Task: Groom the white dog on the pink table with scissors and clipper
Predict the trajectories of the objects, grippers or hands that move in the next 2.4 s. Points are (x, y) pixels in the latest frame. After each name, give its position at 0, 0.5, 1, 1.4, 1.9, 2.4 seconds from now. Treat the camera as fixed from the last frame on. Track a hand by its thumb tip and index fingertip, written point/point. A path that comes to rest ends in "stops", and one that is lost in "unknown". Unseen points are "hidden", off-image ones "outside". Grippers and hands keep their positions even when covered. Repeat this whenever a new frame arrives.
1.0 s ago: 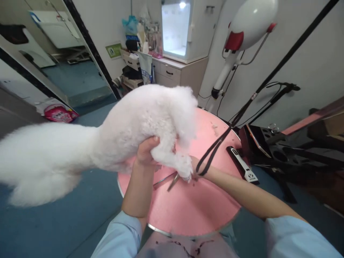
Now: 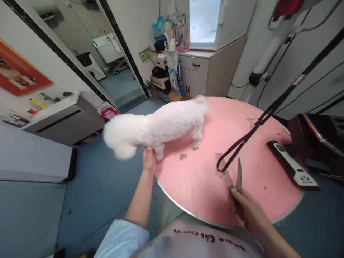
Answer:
white dog: (159, 125) (159, 122) (160, 119) (157, 118) stops
metal grooming scissors: (239, 188) (186, 179) (186, 175) (196, 172) (187, 170) (172, 177)
metal grooming comb: (227, 181) (182, 175) (180, 165) (190, 168) (184, 163) (185, 161)
right hand: (229, 188)/(231, 197) (178, 178)/(181, 183) (178, 176)/(181, 180) (187, 169)/(190, 175) (179, 174)/(181, 178) (174, 190)/(173, 186)

